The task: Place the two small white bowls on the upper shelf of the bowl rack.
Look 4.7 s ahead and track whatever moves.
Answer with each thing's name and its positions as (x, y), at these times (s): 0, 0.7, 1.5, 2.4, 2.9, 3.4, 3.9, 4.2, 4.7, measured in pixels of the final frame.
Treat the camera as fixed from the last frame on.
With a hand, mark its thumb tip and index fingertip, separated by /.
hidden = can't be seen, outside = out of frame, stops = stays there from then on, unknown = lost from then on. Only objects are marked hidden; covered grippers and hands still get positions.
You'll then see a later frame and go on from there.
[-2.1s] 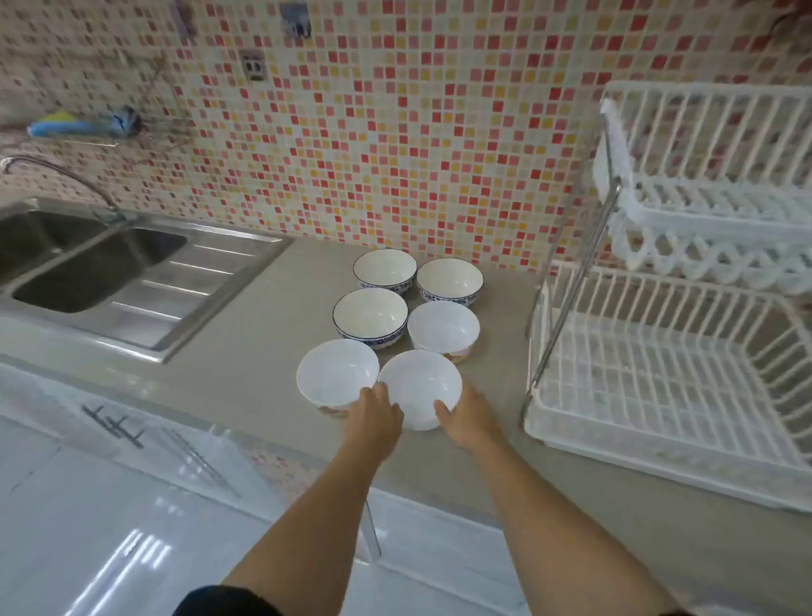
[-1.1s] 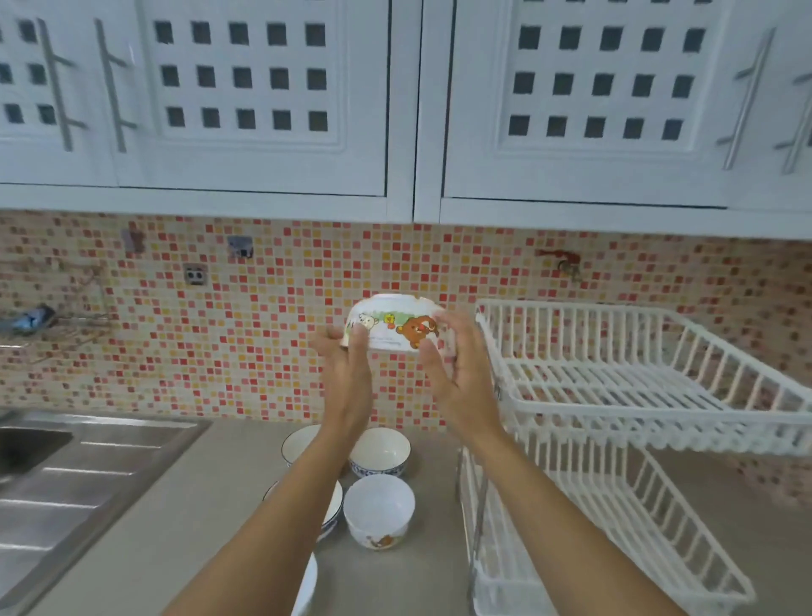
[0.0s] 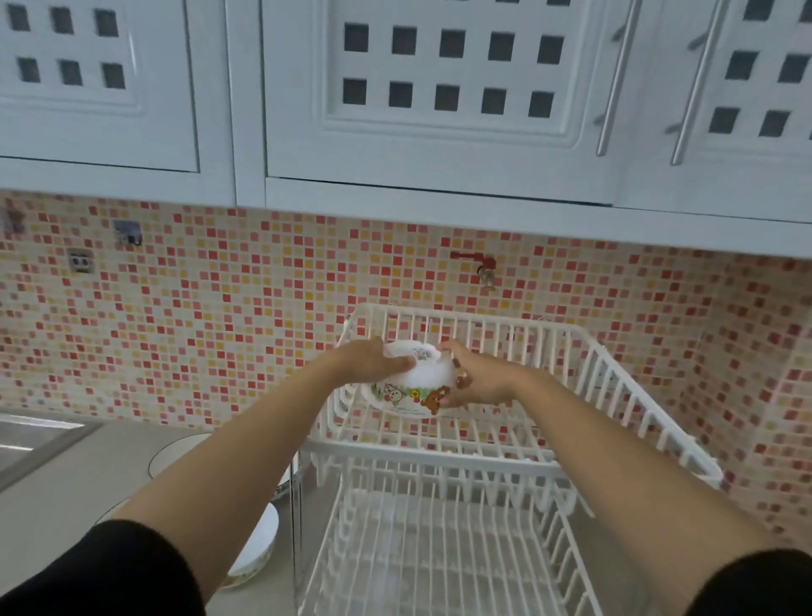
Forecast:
small white bowl with green cartoon print: hidden hidden outside outside (156, 235) (402, 304) (415, 360) (412, 371) (400, 376)
left hand: (415, 356)/(383, 343) (339, 299)/(327, 288) outside (15, 471)/(25, 471) (171, 270)/(185, 238) (407, 316)/(383, 279) (410, 384)/(396, 322) (409, 392)/(395, 332) (343, 316)/(342, 288)
right hand: (437, 405)/(432, 345) (398, 338)/(394, 292) (81, 603)/(143, 574) (85, 475)/(147, 441) (256, 198)/(258, 192) (408, 303)/(446, 266) (415, 369)/(435, 336) (415, 377)/(435, 342) (377, 321)/(398, 295)

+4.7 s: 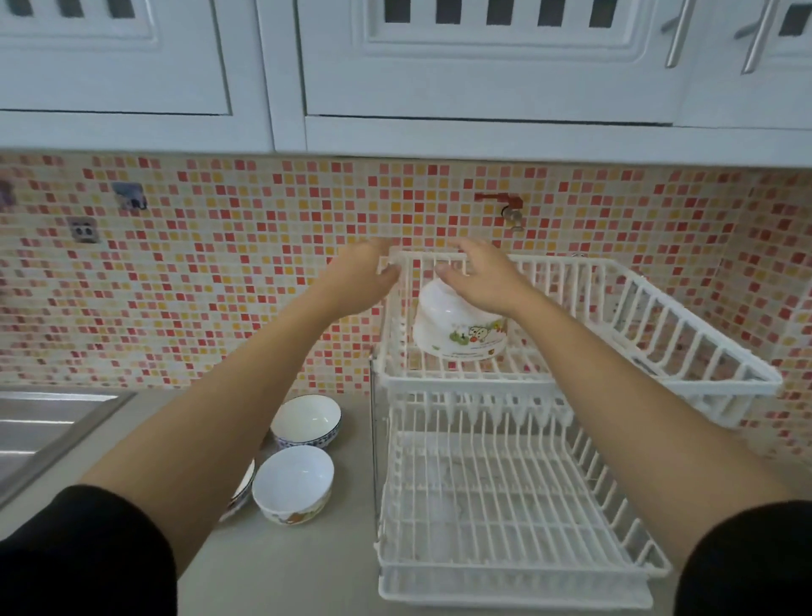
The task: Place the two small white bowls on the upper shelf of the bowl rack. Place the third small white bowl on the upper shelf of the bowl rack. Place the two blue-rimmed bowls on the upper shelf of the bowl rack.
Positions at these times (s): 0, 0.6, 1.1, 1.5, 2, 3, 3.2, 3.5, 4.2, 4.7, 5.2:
small white bowl with orange cartoon print: (293, 484) (293, 484) (293, 484) (308, 493) (281, 497) (456, 271) (473, 297) (464, 323) (467, 323) (482, 317) (482, 317)
blue-rimmed bowl with geometric flower band: (240, 490) (240, 490) (240, 490) (240, 490) (240, 490) (240, 490) (240, 490) (240, 490) (240, 490) (240, 490) (216, 483)
left hand: (403, 260)/(393, 233) (230, 381)/(234, 362) (262, 492)/(251, 487) (273, 526)/(256, 481) (227, 481)/(228, 499) (365, 239)/(401, 263) (427, 250)/(449, 280) (454, 304)/(426, 284) (445, 287)/(414, 257) (236, 283)/(225, 263) (164, 466)/(147, 462)
right hand: (435, 264)/(449, 237) (267, 363)/(293, 328) (319, 472)/(345, 467) (319, 518)/(337, 486) (291, 476)/(310, 490) (472, 284)/(500, 216) (494, 331)/(520, 241) (499, 375)/(499, 273) (506, 363)/(510, 267) (264, 294)/(288, 239) (210, 450)/(257, 430)

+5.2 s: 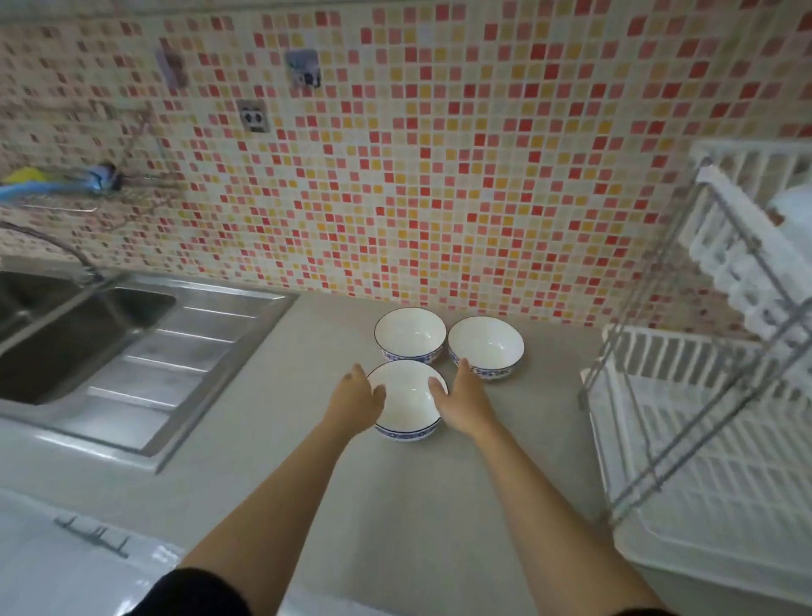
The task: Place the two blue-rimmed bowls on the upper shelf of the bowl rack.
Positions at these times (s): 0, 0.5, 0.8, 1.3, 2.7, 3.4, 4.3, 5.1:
blue-rimmed bowl with geometric flower band: (406, 399) (405, 403) (422, 345) outside outside outside outside outside
left hand: (380, 384)/(357, 376) (369, 419)/(354, 396) (366, 348)/(366, 338) (685, 21)/outside outside outside outside outside
right hand: (428, 376)/(463, 358) (427, 430)/(434, 405) (460, 378)/(466, 336) outside outside outside outside outside

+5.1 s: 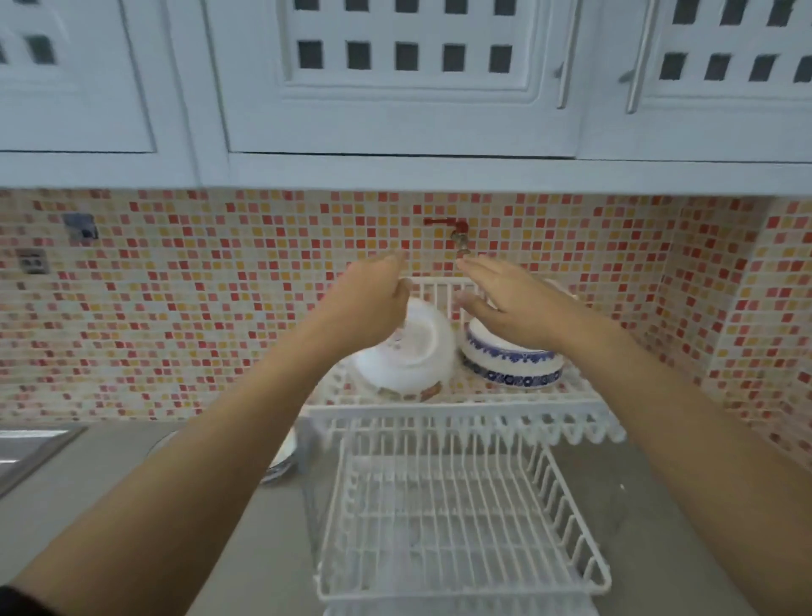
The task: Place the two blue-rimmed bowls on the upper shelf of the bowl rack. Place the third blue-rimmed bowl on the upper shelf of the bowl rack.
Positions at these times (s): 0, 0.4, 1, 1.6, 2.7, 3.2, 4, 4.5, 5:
blue-rimmed bowl with floral pattern: (282, 457) (282, 457) (282, 457) (276, 457) (169, 493) (91, 362) (543, 251) (529, 315) (523, 331)
left hand: (398, 272)/(395, 245) (146, 373)/(154, 345) (151, 482)/(153, 484) (232, 458)/(226, 470) (71, 483)/(92, 466) outside (556, 264)/(505, 226) (536, 347)/(514, 275) (527, 361)/(498, 287)
right hand: (442, 293)/(445, 256) (211, 364)/(233, 315) (225, 458)/(255, 443) (275, 451)/(299, 451) (166, 480)/(188, 474) (101, 343)/(134, 325) (608, 276)/(584, 219) (562, 357)/(539, 276) (555, 374)/(529, 299)

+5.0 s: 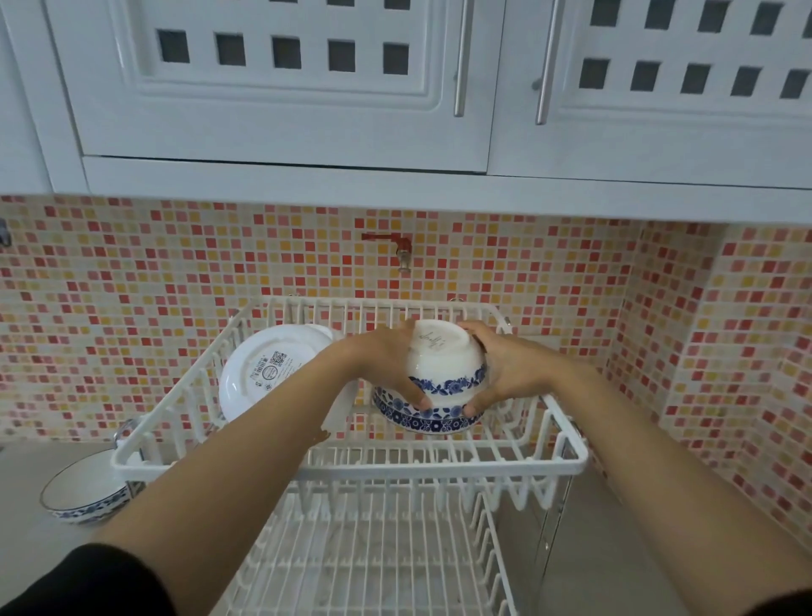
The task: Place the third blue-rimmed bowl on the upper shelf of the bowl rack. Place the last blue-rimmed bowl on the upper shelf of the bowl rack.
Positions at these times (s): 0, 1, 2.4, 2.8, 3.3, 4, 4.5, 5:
blue-rimmed bowl with floral pattern: (438, 366) (383, 388) (383, 388) (383, 388) (383, 388) (383, 388) (383, 388) hidden
blue-rimmed bowl with floral pattern: (89, 486) (89, 486) (96, 481) (85, 488) outside outside (272, 334) (443, 368)
left hand: (432, 403)/(415, 315) (143, 304)/(155, 291) (58, 496)/(36, 490) (24, 521)/(13, 498) outside outside (149, 301)/(242, 247) (439, 362)/(412, 315)
right hand: (460, 421)/(448, 329) (188, 316)/(228, 277) (118, 481)/(147, 478) (117, 502)/(128, 498) outside/(37, 520) unknown

